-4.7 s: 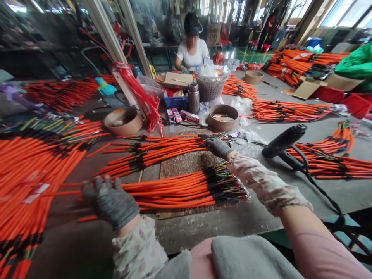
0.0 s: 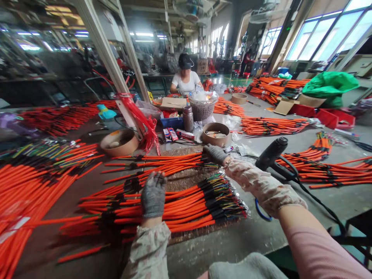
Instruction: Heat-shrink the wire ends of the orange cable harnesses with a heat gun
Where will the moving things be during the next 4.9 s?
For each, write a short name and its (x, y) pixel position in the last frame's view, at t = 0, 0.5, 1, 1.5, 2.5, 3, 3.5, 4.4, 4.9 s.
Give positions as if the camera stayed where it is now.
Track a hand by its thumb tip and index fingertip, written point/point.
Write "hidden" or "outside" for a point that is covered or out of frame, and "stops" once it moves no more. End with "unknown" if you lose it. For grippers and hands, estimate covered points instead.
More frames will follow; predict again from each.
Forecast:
orange cable harness: hidden (132, 174) (121, 195) hidden hidden hidden hidden hidden hidden
left hand: (152, 181)/(154, 174) (77, 171)/(104, 163) (69, 211)/(88, 192) unknown
right hand: (203, 153)/(203, 149) (206, 168)/(203, 168) (201, 180)/(199, 180) (200, 165)/(199, 164) (202, 174)/(201, 174) (202, 167)/(202, 165) unknown

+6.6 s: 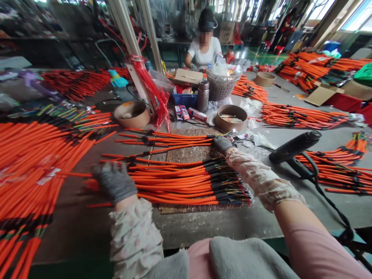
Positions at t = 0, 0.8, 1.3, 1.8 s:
left hand: (107, 166)/(101, 167) (133, 119)/(145, 117) (84, 166)/(94, 164) (154, 150)/(156, 148)
right hand: (211, 145)/(212, 142) (221, 146)/(218, 144) (208, 153)/(206, 151) (218, 133)/(215, 133)

